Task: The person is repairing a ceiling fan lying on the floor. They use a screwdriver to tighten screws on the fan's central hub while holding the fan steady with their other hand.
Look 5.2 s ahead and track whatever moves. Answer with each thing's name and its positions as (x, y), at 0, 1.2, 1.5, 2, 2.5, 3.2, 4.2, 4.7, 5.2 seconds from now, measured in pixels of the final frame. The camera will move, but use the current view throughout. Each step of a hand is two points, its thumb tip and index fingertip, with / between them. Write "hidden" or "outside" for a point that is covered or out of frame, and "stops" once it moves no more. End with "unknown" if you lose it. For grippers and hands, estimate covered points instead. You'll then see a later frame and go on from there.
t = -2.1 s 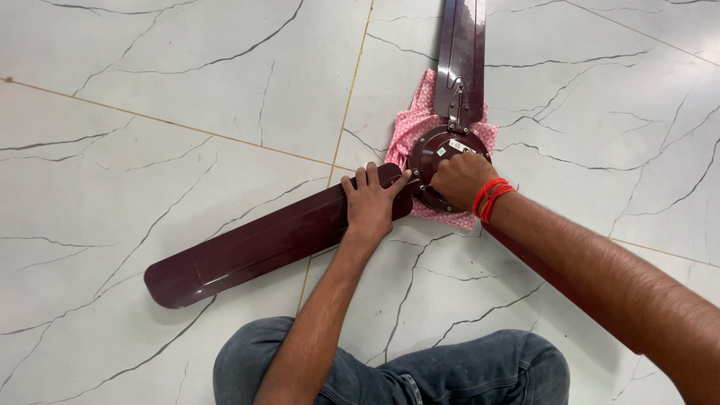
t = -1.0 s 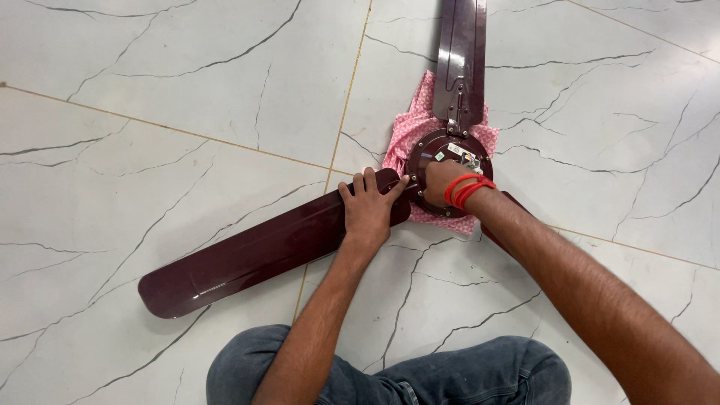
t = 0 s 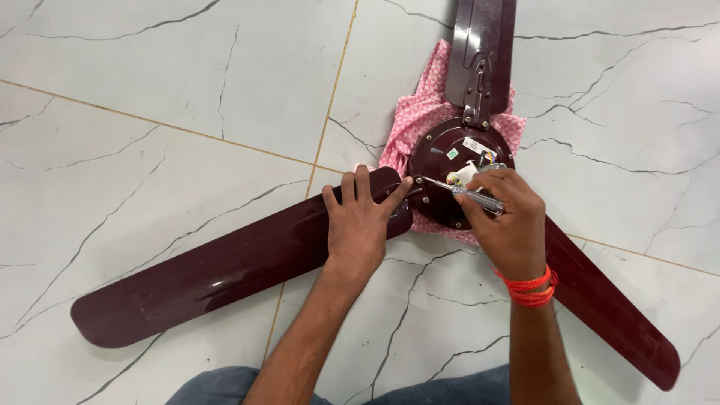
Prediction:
clear screwdriver with red cap: (439, 198) (420, 211) (427, 210) (449, 194) (450, 197) (559, 165) (504, 122) (503, 120) (510, 115)
left hand: (371, 226)/(407, 176) (368, 227)/(406, 177) (368, 226)/(408, 177) (365, 239)/(407, 181) (366, 240)/(406, 185) (366, 245)/(408, 189) (365, 241)/(406, 191) stops
right hand: (462, 198)/(469, 181) (436, 195)/(448, 191) (410, 208)/(433, 201) (441, 197)/(472, 174) (438, 196)/(452, 184) (548, 162)/(613, 145) (490, 122)/(524, 90) (488, 121)/(519, 89) (504, 113)/(535, 84)

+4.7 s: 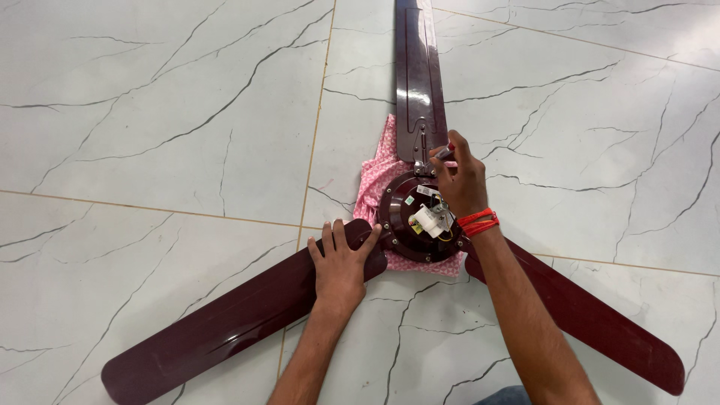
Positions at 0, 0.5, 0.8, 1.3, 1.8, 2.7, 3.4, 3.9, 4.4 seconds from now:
left hand: (349, 275)/(378, 224) (351, 273)/(376, 222) (350, 273)/(377, 222) (348, 269)/(377, 220) (351, 264)/(378, 218) (353, 265)/(378, 217) (351, 266)/(378, 217) (352, 261)/(379, 216) (355, 262)/(380, 214)
right hand: (432, 158)/(447, 130) (443, 150)/(459, 124) (441, 154)/(454, 126) (432, 151)/(434, 136) (439, 133)/(472, 146) (437, 153)/(440, 149) (443, 153)/(450, 154) (435, 160)/(441, 155) (420, 157)/(425, 147)

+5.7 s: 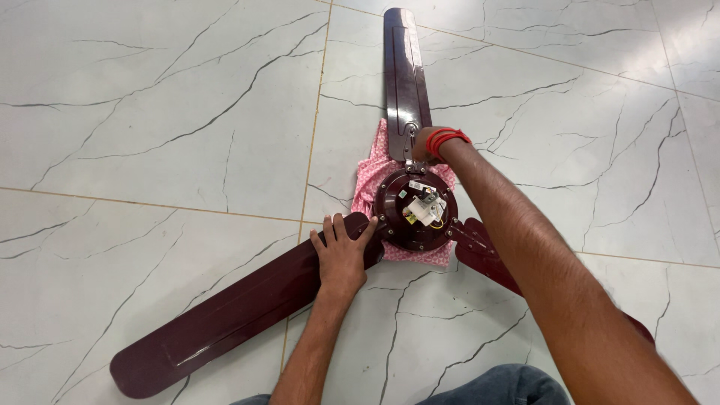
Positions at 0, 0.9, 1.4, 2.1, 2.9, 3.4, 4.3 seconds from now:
clear screwdriver with red cap: hidden hidden hidden (440, 197) (435, 192) (457, 170) (443, 166)
left hand: (349, 264)/(374, 218) (348, 265)/(373, 218) (349, 262)/(373, 218) (379, 287)/(386, 230) (412, 277)/(396, 243) stops
right hand: (423, 157)/(433, 164) (423, 159)/(424, 157) (426, 171)/(432, 180) (437, 204)/(435, 187) (437, 198)/(434, 188) (453, 169)/(451, 169) (437, 167)/(437, 159)

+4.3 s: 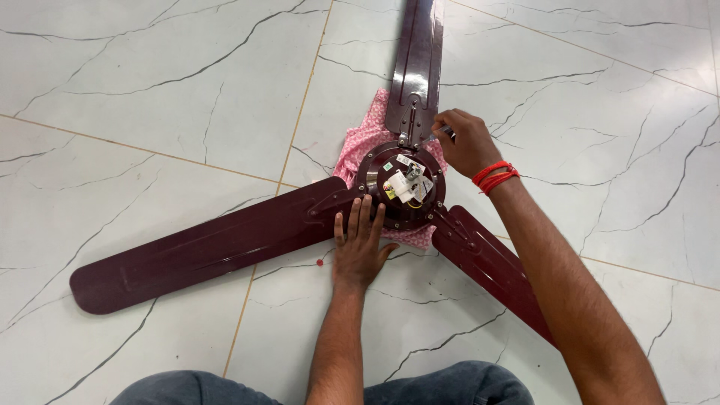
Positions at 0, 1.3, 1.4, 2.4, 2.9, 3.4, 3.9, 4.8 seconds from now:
right hand: (435, 132)/(436, 124) (427, 137)/(448, 126) (432, 136)/(445, 130) (430, 143)/(439, 135) (426, 145)/(444, 142) (431, 145)/(441, 141) (432, 145)/(441, 133) (431, 152)/(433, 140)

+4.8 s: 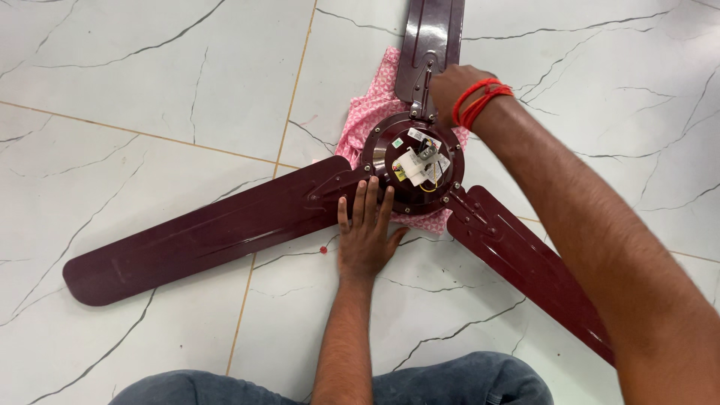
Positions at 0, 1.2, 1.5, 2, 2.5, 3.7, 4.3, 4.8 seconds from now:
right hand: (448, 122)/(452, 108) (463, 110)/(464, 99) (477, 96)/(480, 92) (462, 109)/(489, 102) (454, 103)/(480, 103) (447, 107)/(469, 112) (455, 120)/(471, 123) (446, 110)/(458, 111)

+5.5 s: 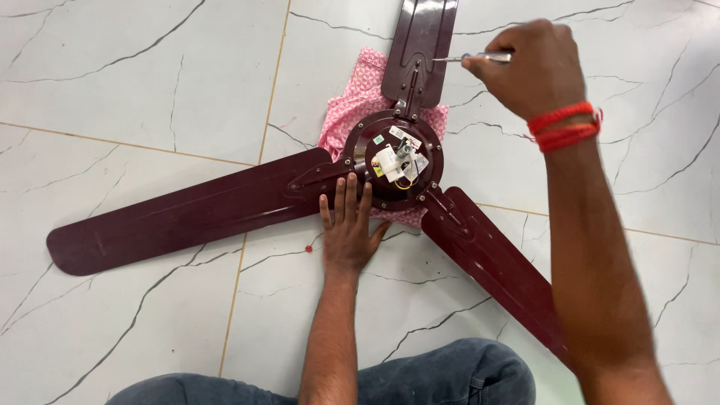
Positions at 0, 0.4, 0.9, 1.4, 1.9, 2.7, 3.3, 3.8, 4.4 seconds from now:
clear screwdriver with red cap: (481, 57) (494, 168) (498, 171) (477, 172) (477, 168) (454, 169) (460, 177) (456, 178) (451, 178)
right hand: (467, 67)/(488, 67) (485, 169)/(491, 166) (494, 164)/(494, 172) (468, 161)/(471, 169) (463, 163)/(494, 143) (481, 163)/(493, 162) (462, 182)/(489, 196) (459, 180)/(474, 183) (454, 176)/(471, 192)

